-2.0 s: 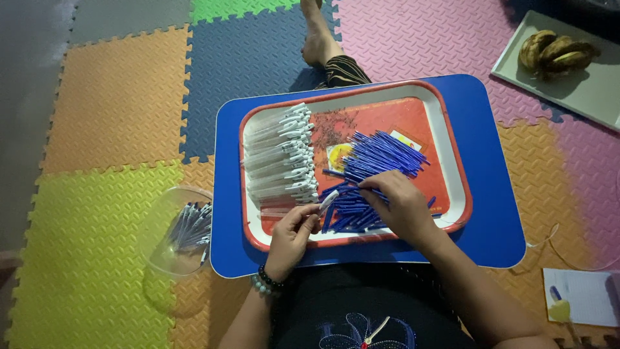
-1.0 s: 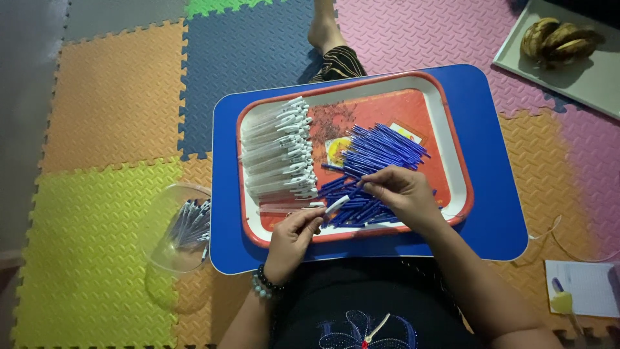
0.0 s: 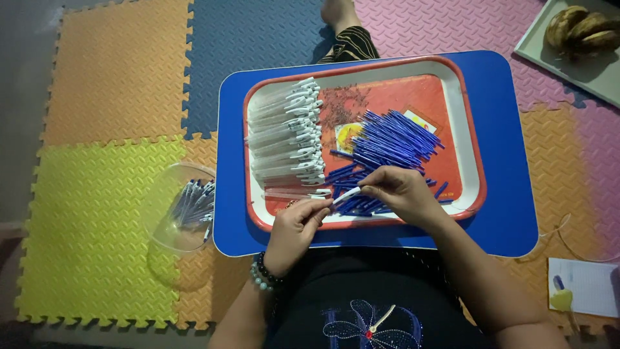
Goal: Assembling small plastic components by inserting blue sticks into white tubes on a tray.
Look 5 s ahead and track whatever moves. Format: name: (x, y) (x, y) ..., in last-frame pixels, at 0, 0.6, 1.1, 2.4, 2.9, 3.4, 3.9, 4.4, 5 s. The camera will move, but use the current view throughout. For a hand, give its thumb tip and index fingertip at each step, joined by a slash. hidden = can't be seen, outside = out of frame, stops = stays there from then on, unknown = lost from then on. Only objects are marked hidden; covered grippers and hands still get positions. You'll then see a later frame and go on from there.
clear pen barrel with white clip: (334, 202) (272, 184) hidden hidden hidden hidden hidden hidden hidden
clear pen barrel with white clip: hidden (300, 198) (300, 198) (324, 196) (323, 193) (321, 191) (322, 190) (333, 199) (324, 192)
left hand: (328, 209)/(334, 201) (266, 198)/(273, 186) (247, 200)/(251, 195) (319, 202)/(323, 197) (318, 200)/(322, 194) (314, 198)/(318, 192) (314, 198)/(318, 192) (328, 203)/(333, 197) (319, 201)/(323, 193)
right hand: (363, 189)/(360, 186) (368, 163)/(367, 155) (345, 148)/(352, 148) (348, 182)/(342, 186) (413, 138)/(415, 135) (399, 163)/(399, 164) (401, 164)/(400, 165) (382, 161)/(375, 164) (381, 183)/(382, 178)

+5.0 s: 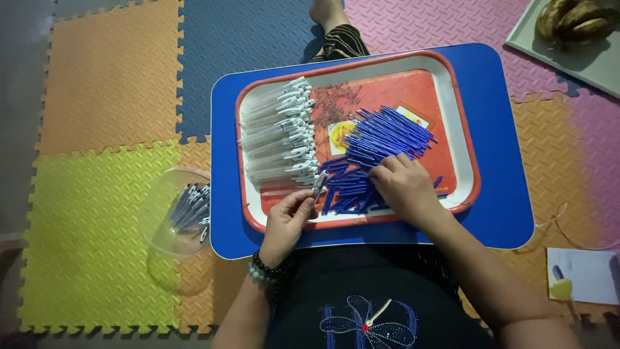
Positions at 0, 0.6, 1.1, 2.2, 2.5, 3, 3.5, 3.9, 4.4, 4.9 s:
clear pen barrel with white clip: (317, 191) (325, 190) (318, 191) (324, 199) (326, 199) (327, 199) (327, 199) (328, 199) (210, 184) hidden
short blue stick: hidden (345, 161) (346, 172) (353, 182) (353, 184) hidden hidden hidden hidden hidden
left hand: (313, 200)/(317, 192) (323, 199)/(328, 194) (314, 198)/(315, 189) (318, 205)/(323, 200) (321, 206)/(325, 201) (321, 205)/(326, 200) (322, 206)/(326, 201) (322, 207)/(326, 202) (206, 197)/(208, 190) (274, 199)/(278, 192)
right hand: (375, 180)/(375, 175) (361, 163)/(356, 158) (366, 168)/(359, 165) (360, 178)/(362, 176) (358, 184)/(357, 178) (353, 186)/(357, 186) (350, 181)/(360, 188) (350, 178)/(364, 195) (357, 148)/(357, 143) (325, 154)/(330, 150)

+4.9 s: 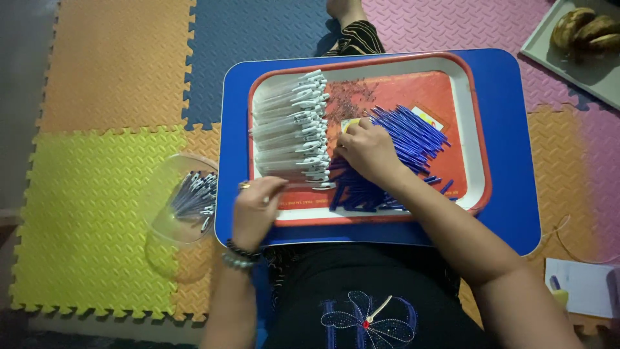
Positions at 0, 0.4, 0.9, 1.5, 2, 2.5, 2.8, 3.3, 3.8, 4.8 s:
clear pen barrel with white clip: (309, 186) (314, 186) (323, 185) (330, 190) (334, 182) (334, 182) (338, 189) (338, 189) (333, 186) (344, 193)
left hand: (284, 191)/(289, 184) (302, 193)/(307, 187) (313, 194)/(319, 187) (324, 197)/(328, 190) (323, 192)/(328, 185) (322, 194)/(328, 188) (325, 196)/(331, 191) (326, 197)/(332, 194) (324, 193)/(330, 188) (329, 201)/(336, 197)
right hand: (337, 149)/(343, 145) (343, 146)/(347, 143) (349, 166)/(348, 160) (402, 150)/(404, 148) (411, 152)/(411, 151) (410, 159)/(410, 158) (416, 151)/(412, 152) (410, 142)/(403, 145) (382, 192)/(385, 191) (378, 178)/(375, 175)

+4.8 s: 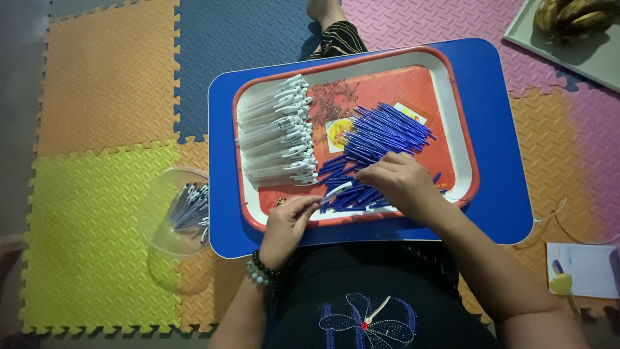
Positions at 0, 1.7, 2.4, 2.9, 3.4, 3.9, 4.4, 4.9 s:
clear pen barrel with white clip: (327, 197) (311, 184) (320, 185) (322, 188) (321, 190) (258, 181) (170, 208) (176, 224)
short blue stick: (355, 179) hidden (347, 161) hidden hidden hidden hidden hidden
left hand: (315, 205)/(323, 200) (302, 193)/(307, 186) (307, 196)/(313, 187) (312, 198)/(318, 190) (311, 200)/(318, 192) (253, 196)/(258, 186) (206, 200)/(203, 192) (288, 194)/(287, 187)

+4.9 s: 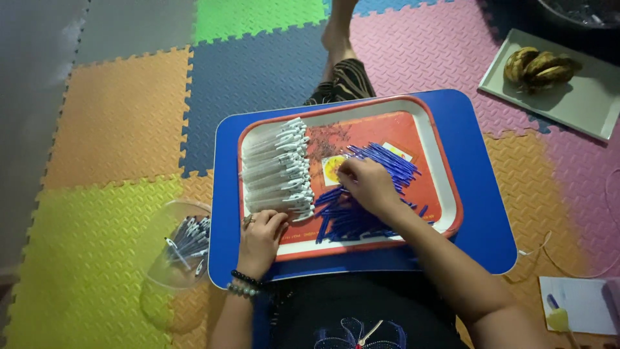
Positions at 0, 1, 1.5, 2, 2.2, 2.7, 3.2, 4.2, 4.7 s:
clear pen barrel with white clip: (290, 220) (316, 219) (320, 220) (319, 218) (317, 218) (317, 213) (324, 213) (318, 213) (316, 209)
left hand: (288, 223)/(287, 217) (310, 227)/(315, 221) (315, 226)/(319, 220) (314, 225)/(318, 220) (312, 225)/(317, 220) (312, 223)/(317, 216) (317, 219)/(322, 213) (313, 220)/(317, 214) (312, 217)/(316, 211)
right hand: (339, 177)/(342, 172) (338, 204)/(335, 201) (338, 206)/(333, 198) (385, 185)/(387, 182) (390, 182)/(391, 180) (384, 177)/(385, 171) (385, 159)/(396, 157) (361, 188)/(361, 183) (356, 196)/(355, 191)

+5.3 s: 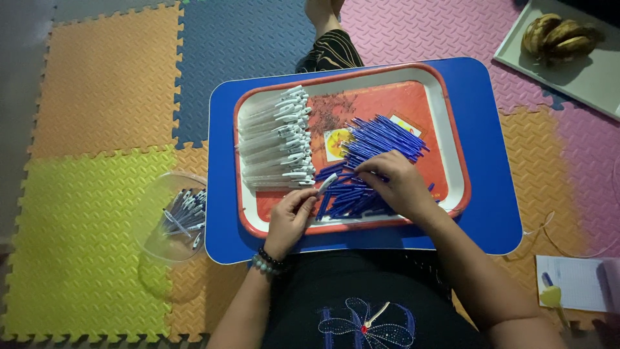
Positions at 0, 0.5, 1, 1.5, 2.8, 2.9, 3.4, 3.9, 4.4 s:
clear pen barrel with white clip: (320, 191) (322, 196) (323, 197) (325, 197) (327, 198) stops
left hand: (314, 197)/(318, 192) (316, 203)/(322, 197) (317, 203)/(322, 198) (319, 203)/(323, 197) (321, 204)/(326, 198) (321, 204)/(326, 199) stops
right hand: (361, 175)/(360, 170) (358, 175)/(358, 164) (354, 177)/(354, 171) (357, 176)/(355, 170) (352, 186)/(350, 182) (353, 188)/(352, 184) (352, 186)/(353, 190) stops

